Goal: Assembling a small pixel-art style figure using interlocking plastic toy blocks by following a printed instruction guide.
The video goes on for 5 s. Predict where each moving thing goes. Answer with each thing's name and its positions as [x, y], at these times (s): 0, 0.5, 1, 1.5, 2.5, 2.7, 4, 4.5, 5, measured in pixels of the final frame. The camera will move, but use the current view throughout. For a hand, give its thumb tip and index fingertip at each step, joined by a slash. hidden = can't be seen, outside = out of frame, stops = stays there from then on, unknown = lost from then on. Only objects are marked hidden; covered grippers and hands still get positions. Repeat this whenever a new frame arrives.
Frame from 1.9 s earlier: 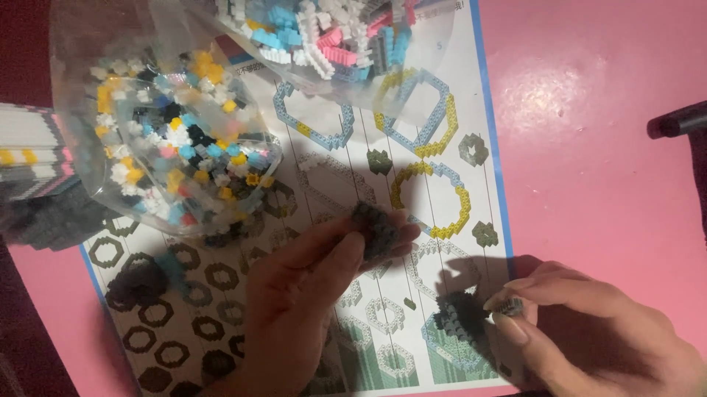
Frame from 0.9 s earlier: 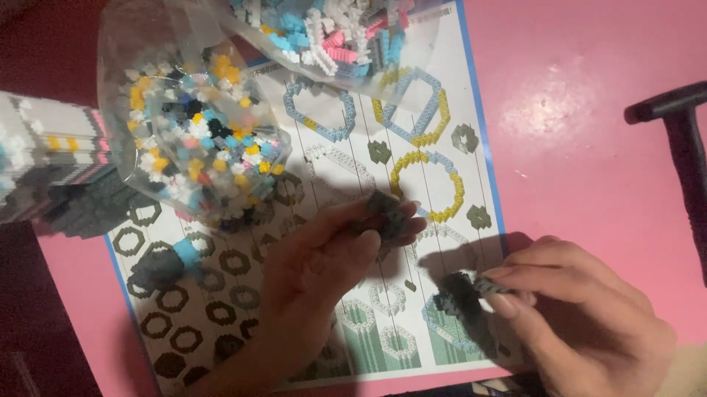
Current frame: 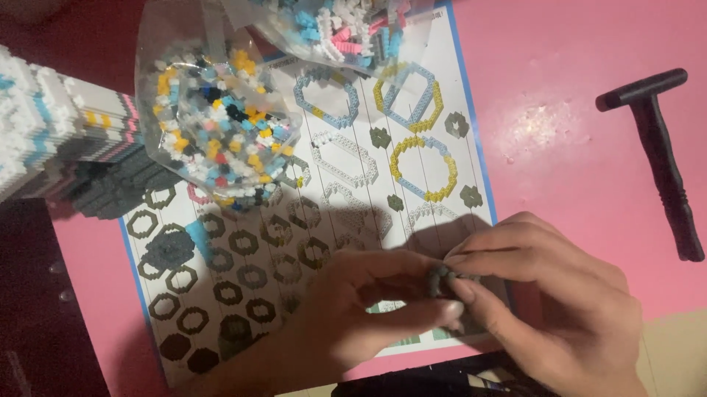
dark gray block ring: [437, 281] [433, 276] [426, 269] [431, 285] [420, 302] [422, 304] [416, 303] [418, 292] [421, 287]
small gray block piece: [458, 275] [503, 242] [507, 267] [479, 292] [467, 312] [467, 315] [468, 309] [447, 302] [444, 297]
left hand: [455, 316]/[466, 295] [448, 299]/[423, 317] [438, 298]/[431, 306] [437, 303]/[383, 332] [424, 313]/[398, 360] [424, 313]/[431, 351] [422, 313]/[405, 359] [442, 323]/[405, 345] [442, 315]/[429, 326]
right hand: [452, 287]/[454, 269] [507, 261]/[493, 215] [504, 281]/[501, 249] [490, 295]/[478, 288] [482, 304]/[471, 293] [480, 304]/[469, 297] [477, 300]/[468, 290] [453, 297]/[450, 294] [452, 296]/[448, 299]

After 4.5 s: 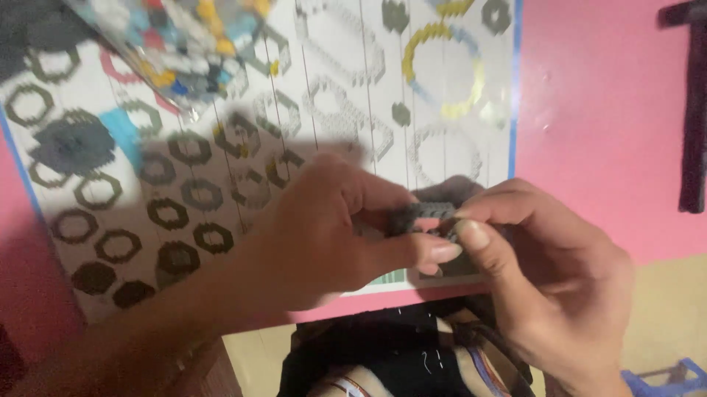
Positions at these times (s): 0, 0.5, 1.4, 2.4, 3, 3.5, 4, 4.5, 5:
dark gray block ring: [425, 216] [426, 212] [445, 224] [420, 249] [428, 195] [435, 206] [445, 207] stops
small gray block piece: [454, 230] [458, 223] [467, 239] [467, 235] [497, 214] [508, 224] [480, 230] [478, 227] [472, 217]
left hand: [451, 253]/[403, 277] [448, 245]/[430, 258] [457, 224]/[474, 238] [442, 278]/[460, 243] [441, 234]/[443, 239] [441, 247]/[453, 233] [452, 245]/[463, 248] [446, 237]/[459, 238] [453, 240]/[459, 235]
right hand: [465, 224]/[458, 222] [470, 222]/[460, 226] [480, 223]/[466, 229] [480, 232]/[470, 228] [513, 222]/[508, 212] [519, 228]/[521, 214] [492, 226]/[490, 205] [494, 222]/[488, 203] [489, 206]/[482, 193]

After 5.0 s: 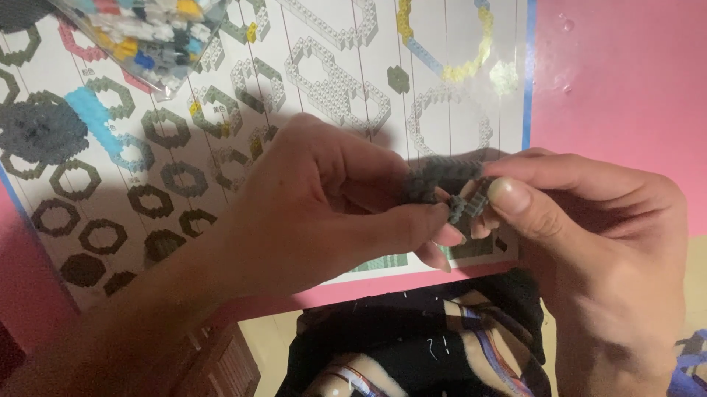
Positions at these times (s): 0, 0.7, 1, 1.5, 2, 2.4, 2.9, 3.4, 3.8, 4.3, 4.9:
dark gray block ring: [444, 185] [447, 186] [450, 187] [451, 182] [444, 186] [443, 188] [433, 197] [434, 201] [438, 214] [438, 229] [443, 177]
left hand: [453, 227]/[461, 221] [449, 219]/[466, 215] [452, 219]/[469, 219] [450, 213]/[470, 210] [448, 215]/[463, 221] [454, 212]/[454, 244] [455, 230]/[442, 236] [447, 226]/[454, 224] [461, 247]/[474, 226] [468, 246]/[479, 213] [471, 182]/[502, 171]
right hand: [497, 185]/[489, 171] [490, 185]/[488, 166] [491, 180]/[493, 166] [491, 177]/[489, 165] [486, 180]/[486, 170] [480, 184]/[482, 180] [473, 190]/[471, 190] [468, 203]/[466, 193] [469, 229]/[478, 202] [463, 236]/[465, 228] [521, 259]/[515, 178]

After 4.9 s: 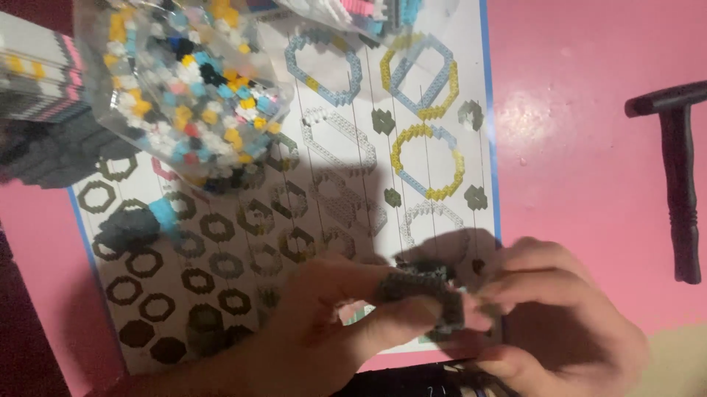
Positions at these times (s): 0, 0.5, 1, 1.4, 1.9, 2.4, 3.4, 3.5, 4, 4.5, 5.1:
dark gray block ring: [423, 300] [458, 309] [449, 299] [454, 300] [444, 285] [443, 284] [451, 263] [449, 265] [445, 265] [449, 277] [456, 261]
left hand: [441, 310]/[467, 297] [458, 361]/[463, 282] [432, 304]/[445, 286] [442, 316]/[435, 305] [425, 263]/[437, 260] [437, 255]/[429, 265] [425, 248]/[423, 290] [416, 254]/[427, 254] [423, 247]/[436, 248] [421, 245]/[425, 233] [417, 240]/[424, 232]
right hand: [486, 363]/[486, 291] [488, 321]/[471, 318] [489, 306]/[489, 299] [467, 316]/[465, 296] [427, 295]/[454, 265] [443, 278]/[440, 277] [428, 280]/[460, 237] [425, 287]/[459, 240] [418, 285]/[443, 246] [478, 307]/[466, 282] [439, 298]/[460, 259]

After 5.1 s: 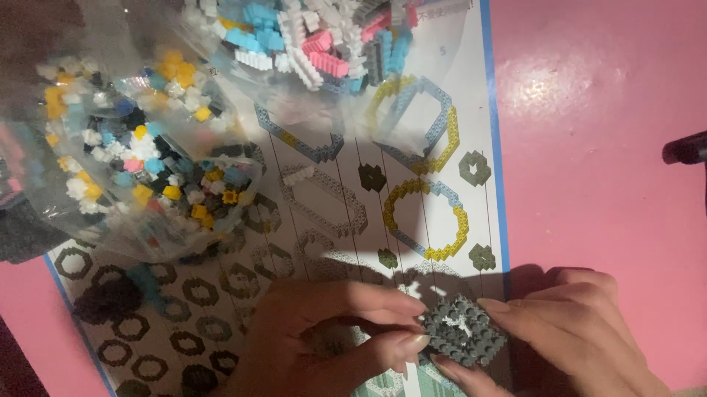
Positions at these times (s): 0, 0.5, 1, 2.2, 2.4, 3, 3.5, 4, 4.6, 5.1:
dark gray block ring: [461, 332] [450, 347] [445, 354] [447, 346] [449, 346] [448, 341] stops
left hand: [413, 329]/[423, 304] [404, 318]/[425, 304] [407, 329]/[423, 326] [393, 339]/[412, 307] [395, 342]/[412, 309] [399, 339]/[415, 303] [400, 344]/[410, 305] [401, 339]/[413, 308] [402, 340]/[415, 304] [372, 339]/[387, 294]
right hand: [443, 362]/[466, 315] [447, 363]/[463, 327] [465, 361]/[461, 331] [471, 369]/[472, 330] [491, 396]/[471, 329] [454, 366]/[464, 322] [445, 369]/[463, 327] [448, 365]/[457, 326] [429, 358]/[467, 304] [451, 355]/[460, 316]

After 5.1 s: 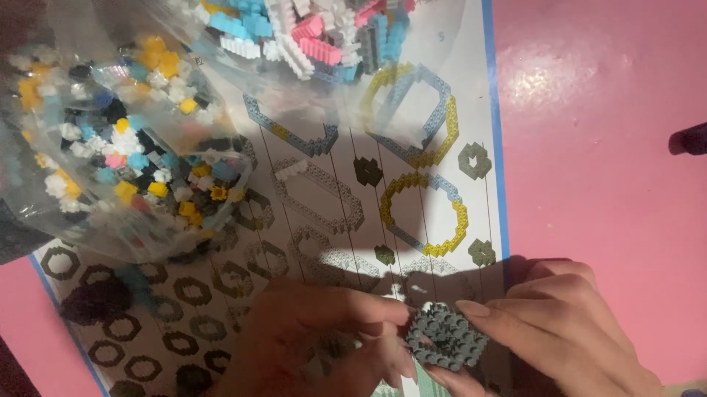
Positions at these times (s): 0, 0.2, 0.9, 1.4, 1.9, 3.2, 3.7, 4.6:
dark gray block ring: [446, 336] [448, 337] [449, 332] [456, 354] [450, 365] [458, 374] outside [349, 373]
left hand: [374, 338]/[388, 291] [401, 347]/[412, 301] [407, 344]/[412, 302] [423, 367]/[433, 336] [437, 381]/[449, 331] [441, 396]/[444, 333] outside [328, 396]/[347, 357]
right hand: [453, 351]/[462, 311] [441, 365]/[463, 321] [419, 352]/[473, 307] [427, 395]/[491, 352] outside/[478, 380] [491, 390]/[473, 378] outside [553, 388]/[551, 389]

